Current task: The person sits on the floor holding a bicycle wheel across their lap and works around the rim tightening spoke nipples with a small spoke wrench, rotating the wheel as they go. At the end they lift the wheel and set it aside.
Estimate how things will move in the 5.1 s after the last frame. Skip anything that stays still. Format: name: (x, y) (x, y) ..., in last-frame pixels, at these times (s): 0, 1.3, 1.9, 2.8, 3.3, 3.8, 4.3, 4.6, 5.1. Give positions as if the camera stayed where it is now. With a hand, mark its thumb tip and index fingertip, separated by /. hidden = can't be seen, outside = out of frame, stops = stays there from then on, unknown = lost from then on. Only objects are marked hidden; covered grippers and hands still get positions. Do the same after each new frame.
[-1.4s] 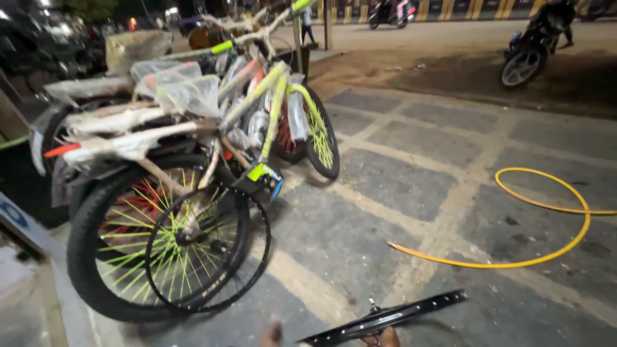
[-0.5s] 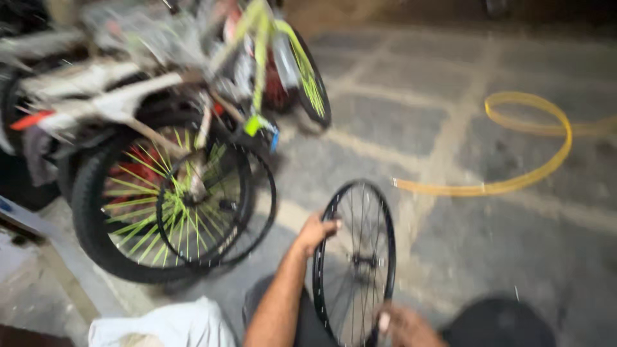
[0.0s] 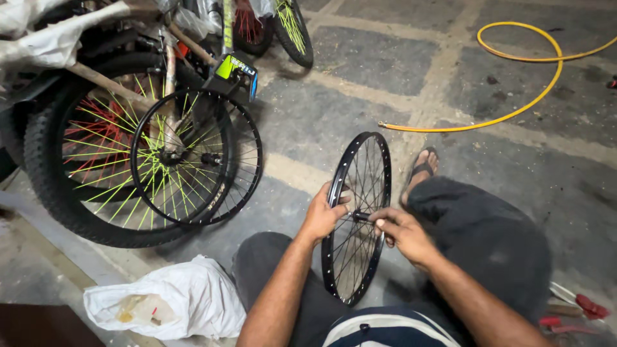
black spoked bicycle wheel without tire: (357, 218) (358, 221) (399, 152) (427, 203) (422, 194) (453, 171) (411, 189) (407, 189) (395, 190)
left hand: (348, 207)/(345, 186) (346, 219)/(342, 191) (306, 199)/(295, 173) (331, 213)/(329, 192) (326, 212)/(324, 185) (341, 209)/(303, 164) (337, 230)/(338, 186) (337, 229)/(337, 187) (340, 234)/(330, 184)
right hand: (380, 223)/(371, 220) (373, 249)/(373, 234) (422, 168)/(426, 144) (431, 225)/(452, 185) (424, 214)/(444, 187) (456, 198)/(477, 163) (415, 205)/(426, 179) (414, 209)/(422, 182) (402, 209)/(411, 181)

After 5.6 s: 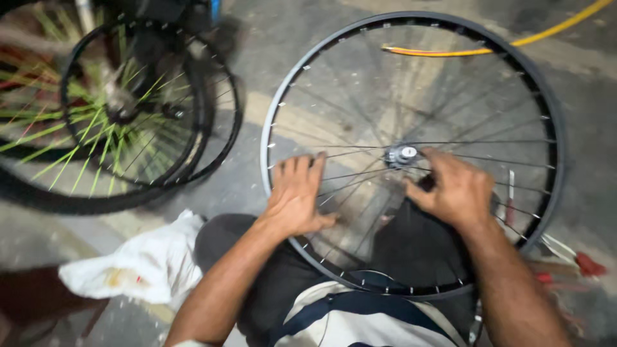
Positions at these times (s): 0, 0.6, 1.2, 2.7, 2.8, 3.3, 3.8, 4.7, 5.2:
black spoked bicycle wheel without tire: (405, 155) (408, 152) (416, 150) (443, 157) (441, 160) (441, 162) (438, 161) (421, 157) (466, 174)
small round silver spoke wrench: hidden hidden hidden (389, 187) (385, 187) (389, 196) (436, 180) outside hidden
left hand: (333, 219)/(319, 152) (333, 217)/(324, 188) (273, 184)/(275, 175) (309, 137)/(312, 123) (305, 139)/(309, 124) (301, 138)/(310, 125) (309, 139)/(311, 125) (280, 145)/(285, 137) (282, 137)/(274, 108)
right hand: (404, 181)/(422, 149) (409, 177)/(426, 147) (423, 172)/(443, 148) (380, 193)/(385, 183) (376, 191)/(385, 183) (384, 200)/(390, 190) (427, 186)/(437, 180) (616, 224)/outside unknown

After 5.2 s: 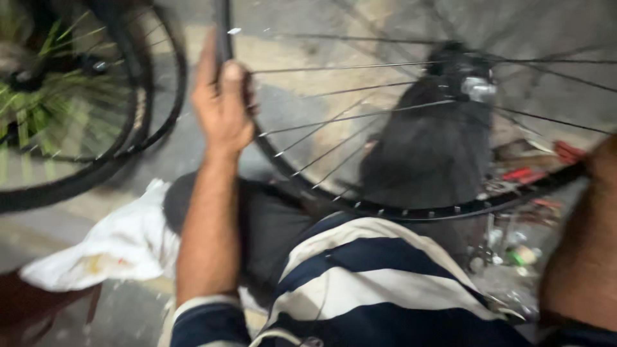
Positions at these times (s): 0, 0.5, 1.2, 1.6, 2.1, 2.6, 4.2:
black spoked bicycle wheel without tire: (458, 72) (420, 76) (392, 75) (401, 72) (401, 65) (395, 71) (447, 63)
small round silver spoke wrench: hidden hidden (539, 92) (497, 95) (532, 81) (514, 102) hidden
left hand: (234, 66)/(215, 30) (203, 92)/(179, 58) (229, 83)/(212, 55) (223, 83)/(220, 57) (217, 90)/(226, 68) (207, 96)/(232, 78) (219, 89)/(208, 65)

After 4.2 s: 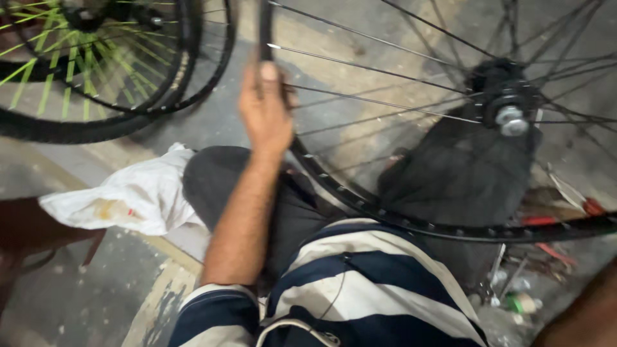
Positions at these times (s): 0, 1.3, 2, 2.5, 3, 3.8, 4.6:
black spoked bicycle wheel without tire: (501, 92) (496, 79) (444, 91) (434, 84) stops
small round silver spoke wrench: hidden (510, 75) (436, 39) (426, 65) (336, 147) (322, 157) hidden
left hand: (269, 67)/(262, 41) outside (287, 28)/(298, 51) (296, 37)/(310, 47) (296, 38)/(309, 45) (297, 38)/(310, 46) (297, 39)/(308, 51)
right hand: (581, 203)/(590, 202) (488, 86)/(504, 70) (421, 43)/(436, 35) (412, 75)/(419, 66) (341, 166)/(336, 150) (337, 164)/(323, 150) (336, 172)/(328, 162)

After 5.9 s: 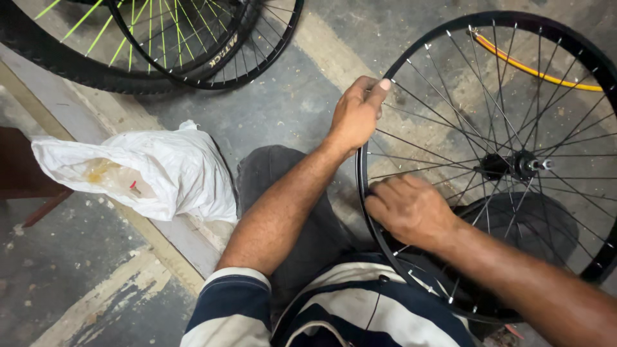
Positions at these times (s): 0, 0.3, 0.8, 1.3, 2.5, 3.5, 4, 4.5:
small round silver spoke wrench: hidden (381, 201) hidden hidden hidden (384, 185) (381, 185) (378, 191)
left hand: (387, 83)/(384, 91) (386, 84)/(384, 90) (396, 72)/(392, 74) (389, 98)/(382, 94) (392, 99)/(386, 94) (392, 99)/(385, 94) stops
right hand: (383, 215)/(384, 208) (380, 217)/(371, 196) (396, 226)/(380, 197) (408, 252)/(396, 220) (383, 205)/(386, 193) (383, 204)/(378, 195) (386, 201)/(384, 181) (386, 200)/(392, 190)

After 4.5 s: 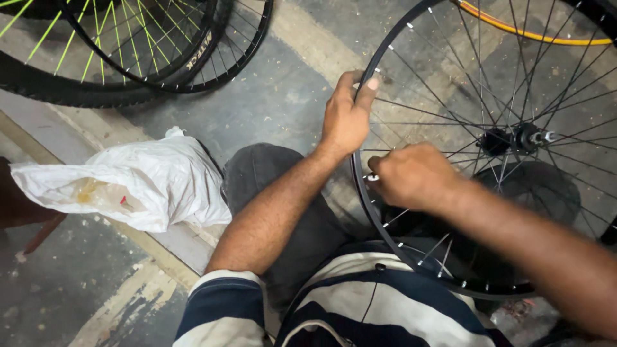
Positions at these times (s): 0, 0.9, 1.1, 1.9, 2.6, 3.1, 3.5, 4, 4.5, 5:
black spoked bicycle wheel without tire: (508, 140) (499, 149) (501, 142) (507, 136) (511, 137) (507, 136) (508, 136) (507, 138) (505, 136) (490, 150)
small round silver spoke wrench: (372, 177) (380, 210) (383, 219) (375, 175) (373, 174) (372, 176) (372, 178) (374, 179) (379, 201) (384, 223)
left hand: (373, 82)/(364, 76) (377, 67)/(374, 73) (374, 67)/(368, 63) (371, 77)/(363, 69) (375, 77)/(365, 65) (374, 78)/(364, 69) (374, 81)/(366, 73) (373, 81)/(362, 73) (374, 79)/(365, 74) (378, 70)/(374, 73)
right hand: (382, 185)/(387, 174) (375, 213)/(374, 206) (386, 232)/(393, 218) (380, 195)/(371, 167) (377, 189)/(366, 174) (382, 181)/(381, 166) (376, 188)/(375, 172) (374, 195)/(367, 176) (404, 186)/(393, 160) (392, 240)/(390, 226)

